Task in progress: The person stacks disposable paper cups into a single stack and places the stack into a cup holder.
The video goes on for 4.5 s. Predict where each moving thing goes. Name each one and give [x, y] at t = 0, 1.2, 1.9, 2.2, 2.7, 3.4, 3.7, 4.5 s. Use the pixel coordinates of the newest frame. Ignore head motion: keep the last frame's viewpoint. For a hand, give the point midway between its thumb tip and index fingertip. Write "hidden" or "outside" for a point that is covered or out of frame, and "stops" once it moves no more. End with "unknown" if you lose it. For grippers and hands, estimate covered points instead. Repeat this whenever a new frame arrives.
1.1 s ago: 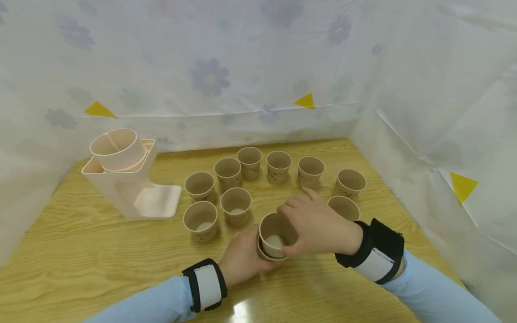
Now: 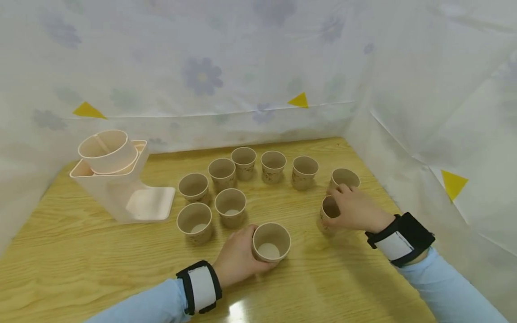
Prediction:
brown paper cup: [330, 214] [279, 228] [270, 241] hidden hidden hidden hidden hidden
brown paper cup: [344, 180] [344, 180] [344, 180] [344, 180] [340, 184] [299, 191] [280, 231] [269, 242]
right hand: [326, 208] [278, 224] [269, 242] [289, 203] [340, 172] [297, 191] [276, 228] [268, 242]

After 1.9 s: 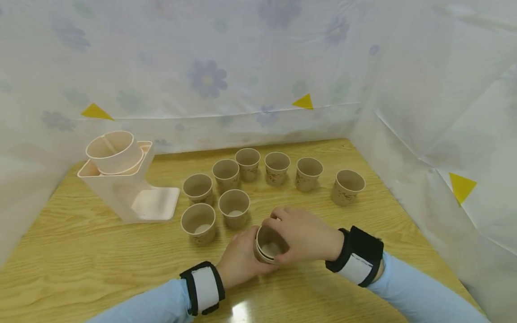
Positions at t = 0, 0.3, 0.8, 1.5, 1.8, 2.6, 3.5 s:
brown paper cup: [348, 187] [348, 187] [344, 186] [302, 193] [282, 233] [271, 244] hidden
right hand: [272, 244] [292, 204] [345, 174] [300, 193] [279, 230] [271, 243] [310, 165]

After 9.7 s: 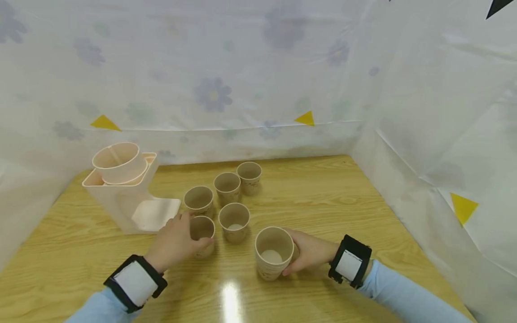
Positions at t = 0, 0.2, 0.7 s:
brown paper cup: [203, 236] [202, 236] [243, 211]
left hand: [204, 228] [201, 227] [245, 201]

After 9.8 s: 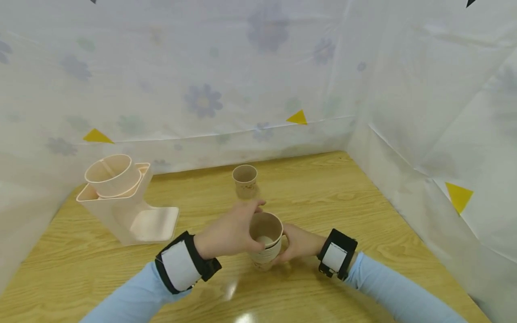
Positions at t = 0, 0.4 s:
left hand: [268, 223] [265, 205]

